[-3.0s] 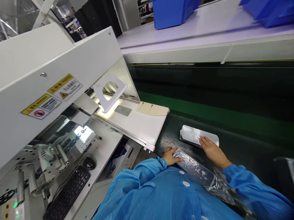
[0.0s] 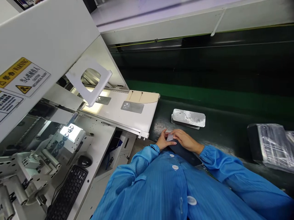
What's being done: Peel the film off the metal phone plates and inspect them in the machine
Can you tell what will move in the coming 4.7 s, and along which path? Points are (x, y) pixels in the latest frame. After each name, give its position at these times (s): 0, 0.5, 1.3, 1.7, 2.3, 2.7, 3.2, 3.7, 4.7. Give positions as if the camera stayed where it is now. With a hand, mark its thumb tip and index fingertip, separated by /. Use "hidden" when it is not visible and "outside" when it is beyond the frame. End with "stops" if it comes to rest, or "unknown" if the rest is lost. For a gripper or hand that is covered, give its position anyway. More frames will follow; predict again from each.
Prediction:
plastic-wrapped bundle of phone plates: (185, 150) (189, 153) (190, 152) (191, 152) (193, 150) (191, 147) (191, 151) (192, 147) (191, 144)
left hand: (177, 145)/(170, 131) (184, 149)/(175, 135) (186, 151)/(179, 136) (181, 152)/(175, 136) (179, 153)/(184, 134) (188, 151)/(186, 133) (184, 152)/(183, 138) (186, 145)/(183, 132) (183, 149)/(181, 126)
right hand: (173, 136)/(172, 139) (177, 133)/(178, 135) (180, 127)/(185, 133) (189, 136)/(190, 132) (191, 129)/(192, 135) (188, 139)/(186, 141) (182, 137)/(182, 141) (184, 138)/(183, 139) (181, 133)/(188, 133)

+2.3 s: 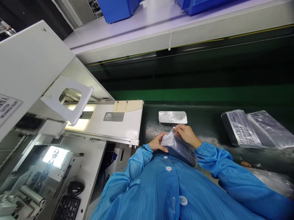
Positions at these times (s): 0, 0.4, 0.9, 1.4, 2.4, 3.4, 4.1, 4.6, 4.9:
left hand: (168, 153)/(170, 134) (175, 149)/(172, 132) (172, 150)/(170, 137) (173, 143)/(169, 131) (171, 148)/(167, 126) (169, 141)/(165, 134) (183, 142)/(180, 138) (170, 148)/(169, 138) (158, 151)/(157, 143)
right hand: (173, 127)/(176, 133) (173, 138)/(172, 140) (168, 137)/(169, 140) (169, 138)/(169, 138) (167, 133)/(173, 132) (185, 131)/(188, 134) (189, 142)/(192, 145) (177, 124)/(171, 121) (173, 119)/(168, 117)

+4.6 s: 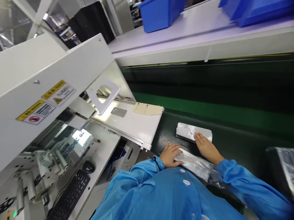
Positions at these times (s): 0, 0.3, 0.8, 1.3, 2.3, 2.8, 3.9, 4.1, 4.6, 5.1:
plastic-wrapped bundle of phone plates: (195, 165) (189, 163) hidden hidden hidden (197, 167) (199, 167) (201, 167) (200, 168) (197, 168)
silver metal phone plate: (194, 133) (190, 129) (141, 121) (139, 119) (136, 117) stops
left hand: (184, 165)/(184, 153) (169, 163)/(169, 155) (158, 158)/(162, 155) (155, 156)/(159, 155) (164, 158)/(167, 156) (194, 168)/(202, 157) (212, 158)/(209, 159) (208, 152)/(206, 153) (199, 142)/(200, 145) (193, 144)/(191, 147)
right hand: (197, 142)/(190, 136) (194, 135)/(188, 131) (143, 129)/(141, 125) (138, 131)/(140, 123) (147, 132)/(149, 126) (208, 190)/(208, 164) (215, 178)/(215, 180) (221, 183)/(220, 186) (224, 178)/(224, 186) (233, 188)/(230, 194)

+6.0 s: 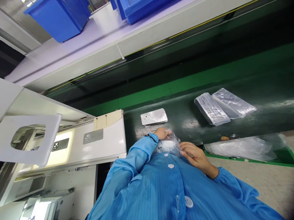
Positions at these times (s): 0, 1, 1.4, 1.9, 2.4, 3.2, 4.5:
plastic-wrapped bundle of phone plates: (167, 146) (170, 145) (168, 148) (169, 143) (165, 143) (164, 141) (151, 152)
silver metal phone plate: (154, 117) (154, 117) (154, 117) (154, 117) (154, 117) (153, 116) (102, 137)
left hand: (171, 132)/(168, 137) (167, 131)/(168, 139) (171, 132)/(170, 138) (165, 127)/(165, 130) (167, 131)/(162, 133) (158, 135)/(154, 128) (133, 165)/(137, 163)
right hand: (182, 152)/(183, 156) (184, 130)/(187, 133) (171, 137)/(177, 145) (173, 163)/(179, 168) (169, 139)/(175, 140) (159, 120)/(154, 117) (110, 138)/(107, 137)

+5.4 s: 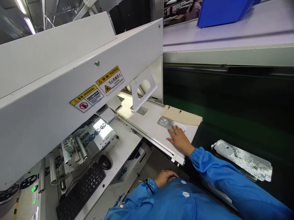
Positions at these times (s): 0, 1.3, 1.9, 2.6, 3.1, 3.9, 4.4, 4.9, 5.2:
plastic-wrapped bundle of phone plates: (214, 191) (240, 198) (251, 206) (256, 208) (251, 213) outside outside (257, 216) (263, 217)
silver metal phone plate: (171, 125) (204, 134) stops
left hand: (176, 177)/(180, 181) (234, 179)/(228, 178) (226, 171)/(222, 173) (272, 218)/(264, 202) outside/(256, 199) outside/(270, 202) outside outside/(278, 216) outside/(274, 213)
right hand: (167, 137)/(168, 129) (261, 199)/(247, 194) outside/(252, 214) outside outside/(270, 214) (283, 206)/(281, 213) (259, 215)/outside outside outside

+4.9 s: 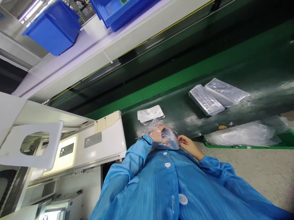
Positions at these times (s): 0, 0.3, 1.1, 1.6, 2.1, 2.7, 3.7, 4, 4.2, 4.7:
plastic-wrapped bundle of phone plates: (165, 138) (165, 137) (162, 135) (159, 138) (162, 139) (161, 135) hidden hidden hidden hidden
silver metal phone plate: (150, 114) (150, 114) (150, 114) (150, 114) (150, 114) (150, 113) (109, 133) (105, 135) (103, 134) (98, 136)
left hand: (170, 144)/(168, 129) (169, 142)/(168, 129) (167, 137)/(167, 127) (161, 145)/(164, 129) (166, 139)/(166, 129) (163, 130)/(161, 125) (135, 156)/(138, 150) (135, 158)/(136, 151) (134, 159)/(134, 152) (135, 158)/(137, 151)
right hand: (178, 143)/(177, 141) (178, 147)/(179, 148) (183, 135)/(180, 133) (164, 131)/(167, 134) (169, 133)/(169, 134) (155, 117)/(149, 115) (114, 140)/(108, 138) (110, 146)/(107, 140) (108, 145)/(105, 139) (110, 141)/(108, 136)

